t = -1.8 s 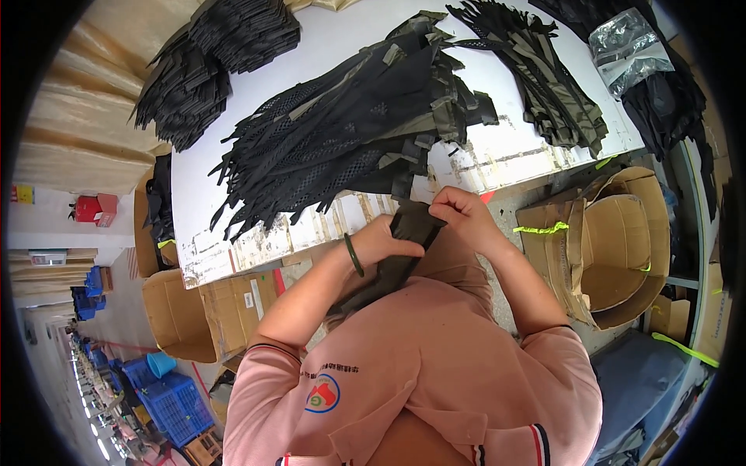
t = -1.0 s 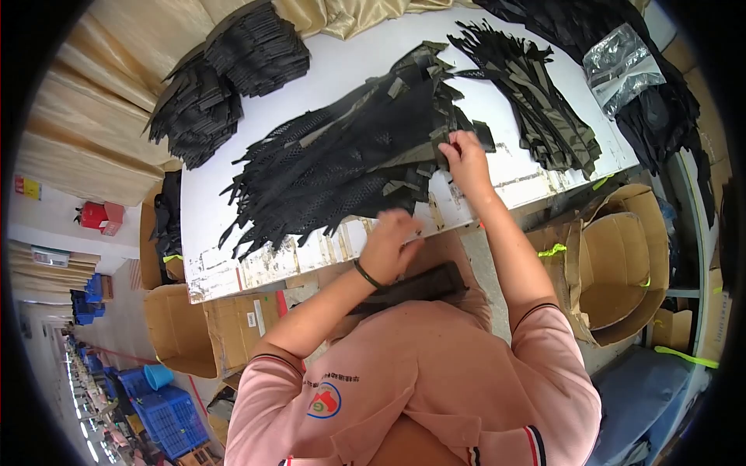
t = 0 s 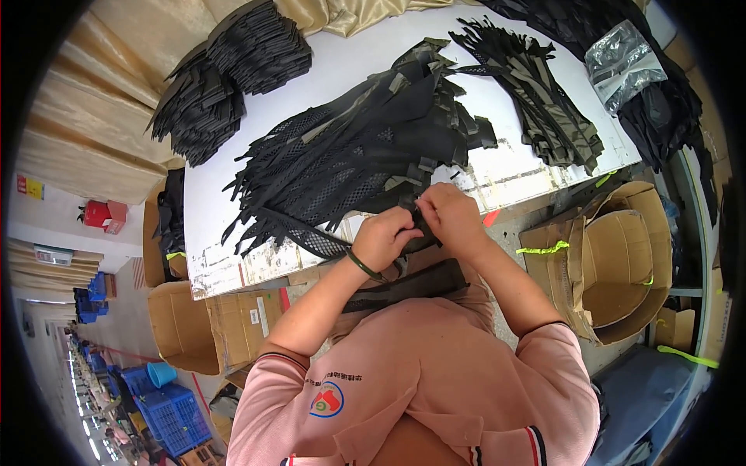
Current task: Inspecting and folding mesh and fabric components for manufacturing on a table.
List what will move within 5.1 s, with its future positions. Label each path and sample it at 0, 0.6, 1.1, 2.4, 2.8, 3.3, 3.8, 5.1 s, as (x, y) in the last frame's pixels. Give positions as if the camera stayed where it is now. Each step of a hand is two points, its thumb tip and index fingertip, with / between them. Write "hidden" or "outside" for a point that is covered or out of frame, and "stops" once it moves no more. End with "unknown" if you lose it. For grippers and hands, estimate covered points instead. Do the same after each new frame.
olive and black mesh fabric piece: (414, 236) (407, 243) (406, 238) (403, 289) (416, 285) stops
olive and black mesh fabric piece: hidden hidden hidden hidden (409, 125) (408, 142) (422, 196) (402, 229)
left hand: (419, 235)/(407, 231) (410, 234)/(414, 228) (410, 240)/(412, 229) (366, 148)/(354, 112) (391, 204)/(391, 164) (380, 191)/(369, 160) (426, 192)/(418, 184) (408, 210)/(416, 201)
right hand: (424, 208)/(427, 203) (430, 226)/(424, 229) (425, 232)/(425, 227) (454, 285)/(461, 279) (460, 231)/(465, 231) (450, 133)/(450, 115) (442, 192)/(443, 171) (434, 226)/(429, 223)

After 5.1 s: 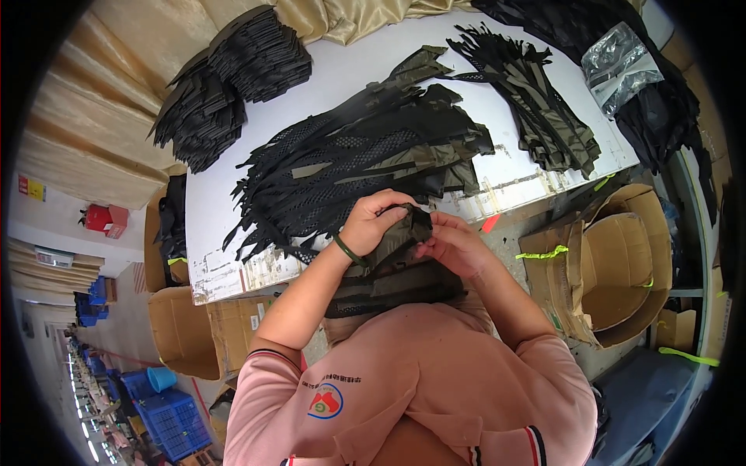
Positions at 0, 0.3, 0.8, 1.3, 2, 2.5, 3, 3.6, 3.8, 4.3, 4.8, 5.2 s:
olive and black mesh fabric piece: (400, 235) (402, 235) (400, 255) (407, 270) (434, 278) (421, 277) (419, 290) (419, 290) (419, 290) hidden hidden hidden
olive and black mesh fabric piece: hidden hidden hidden hidden (429, 127) (432, 124) (420, 173) (411, 243) (416, 244) (420, 257) (402, 252) (404, 254)
left hand: (406, 217)/(413, 208) (417, 226)/(419, 219) (416, 232)/(418, 234) (384, 301)/(378, 271) (417, 292)/(419, 268) (389, 314)/(395, 302) (415, 208)/(420, 188) (419, 232)/(405, 229) (419, 238)/(408, 233) (421, 248)/(415, 241) (403, 228)/(412, 225) (415, 244)/(417, 235)
right hand: (431, 232)/(426, 229) (443, 220)/(443, 212) (432, 230)/(428, 222) (443, 251)/(441, 245) (492, 270)/(494, 264) (469, 122)/(483, 112) (434, 184)/(440, 166) (436, 225)/(427, 212) (429, 216)/(430, 213) (429, 222)/(430, 235) (428, 248)/(420, 248) (433, 229)/(434, 227)

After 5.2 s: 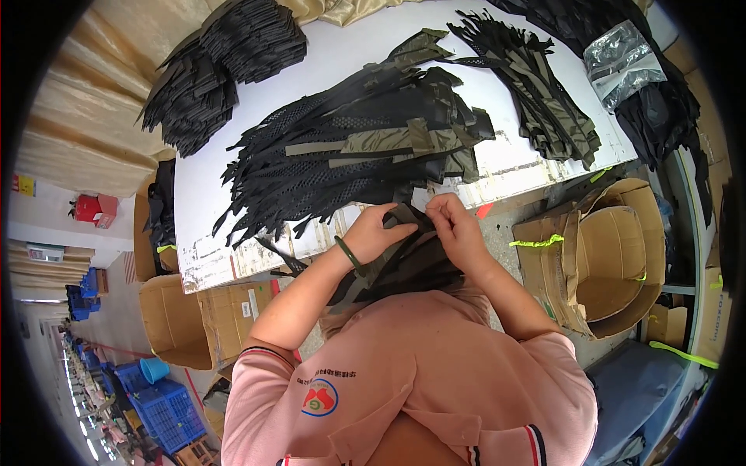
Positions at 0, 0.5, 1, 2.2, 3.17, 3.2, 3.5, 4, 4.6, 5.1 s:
olive and black mesh fabric piece: (402, 239) (397, 236) (392, 245) (416, 263) hidden hidden hidden hidden hidden hidden
olive and black mesh fabric piece: (386, 141) (386, 141) (386, 141) (392, 138) (414, 227) (414, 227) (427, 242) (418, 247) (396, 246) (398, 249)
left hand: (415, 229)/(416, 220) (409, 211)/(414, 215) (413, 242)/(416, 229) (379, 287)/(368, 276) (421, 217)/(411, 210) (420, 219)/(411, 212) (427, 240)/(420, 233) (415, 240)/(407, 235) (402, 224)/(409, 219) (415, 235)/(418, 235)
right hand: (433, 214)/(435, 212) (428, 216)/(427, 218) (433, 206)/(430, 206) (428, 149)/(439, 136) (435, 206)/(434, 194) (434, 207)/(433, 197) (436, 204)/(441, 202) (434, 225)/(435, 231) (426, 243)/(417, 240) (440, 217)/(443, 215)

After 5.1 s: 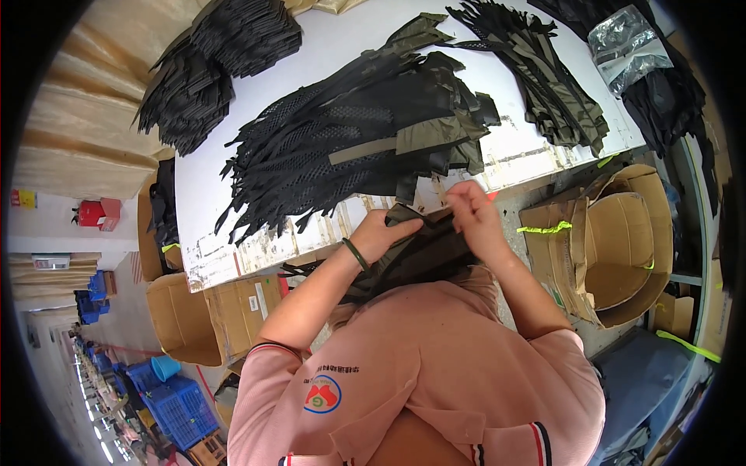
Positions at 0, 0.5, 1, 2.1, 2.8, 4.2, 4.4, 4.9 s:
olive and black mesh fabric piece: (402, 242) (409, 244) (434, 246) hidden hidden hidden hidden hidden
olive and black mesh fabric piece: (421, 135) (421, 135) (427, 134) (423, 234) (431, 246) (403, 248) (408, 251) (410, 248)
left hand: (420, 227)/(422, 226) (419, 211)/(424, 222) (425, 279)/(431, 255) (427, 223)/(414, 218) (427, 243)/(417, 236) (407, 223)/(416, 214) (422, 240)/(427, 225) (424, 229)/(428, 229)
right hand: (445, 207)/(448, 205) (432, 224)/(431, 220) (477, 135)/(478, 147) (439, 208)/(434, 200) (440, 215)/(442, 220) (433, 238)/(432, 238) (436, 227)/(439, 224) (435, 230)/(441, 226)

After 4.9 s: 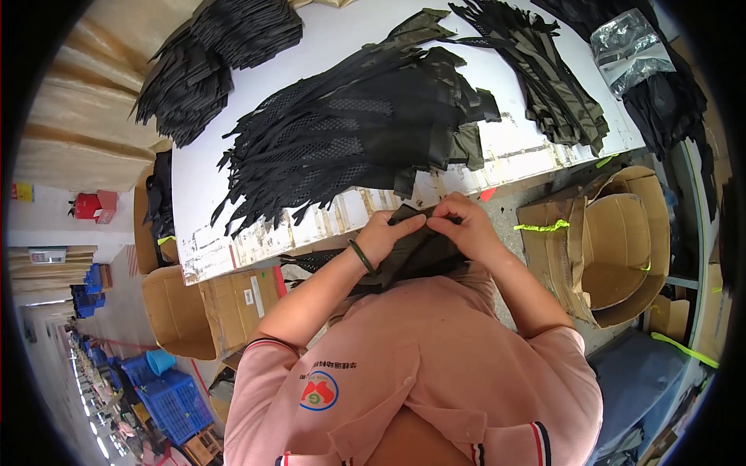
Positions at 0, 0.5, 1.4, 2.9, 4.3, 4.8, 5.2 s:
olive and black mesh fabric piece: (408, 242) (405, 245) (425, 239) hidden hidden hidden hidden
olive and black mesh fabric piece: (399, 143) (399, 143) (395, 152) (416, 223) (404, 228) (396, 226) (397, 231)
left hand: (423, 223)/(426, 223) (419, 220)/(426, 223) (424, 288)/(431, 270) (416, 224)/(408, 217) (401, 206)/(415, 201) (407, 209)/(411, 202) (413, 208)/(420, 206)
right hand: (434, 224)/(439, 221) (446, 217)/(445, 214) (434, 166)/(439, 180) (428, 188)/(433, 189) (427, 224)/(421, 225) (456, 196)/(461, 184) (456, 185)/(464, 169)

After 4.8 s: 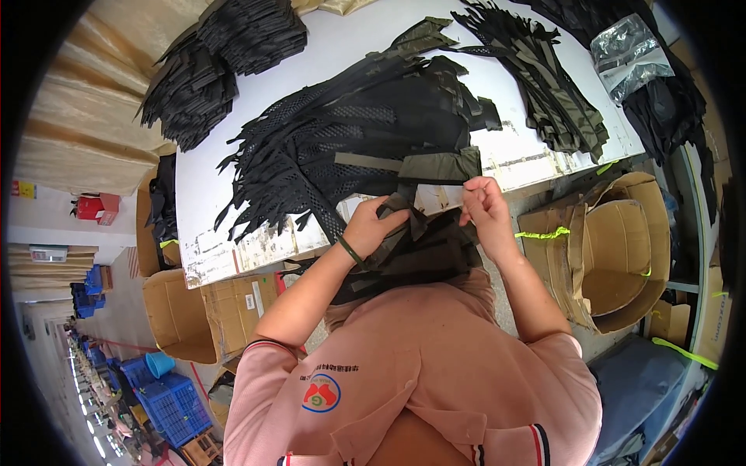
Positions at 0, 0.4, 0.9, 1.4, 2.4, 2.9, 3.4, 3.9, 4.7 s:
olive and black mesh fabric piece: (399, 233) (400, 238) (399, 242) (399, 244) (420, 257) hidden hidden hidden hidden
olive and black mesh fabric piece: (429, 165) (429, 165) (429, 165) (429, 165) (425, 165) (427, 213) (425, 238) (430, 254) (417, 248)
left hand: (409, 216)/(413, 209) (415, 215)/(422, 213) (410, 216)/(418, 220) (411, 216)/(420, 222) (392, 277)/(385, 263) (427, 208)/(422, 201) (429, 228)/(419, 223) (429, 245)/(420, 240) (425, 227)/(428, 221)
right hand: (457, 203)/(463, 191) (457, 192)/(466, 177) (468, 192)/(472, 178) (463, 191)/(464, 179) (472, 163)/(479, 161) (444, 210)/(449, 189) (442, 212)/(438, 209) (433, 221)/(436, 232) (440, 228)/(441, 226)

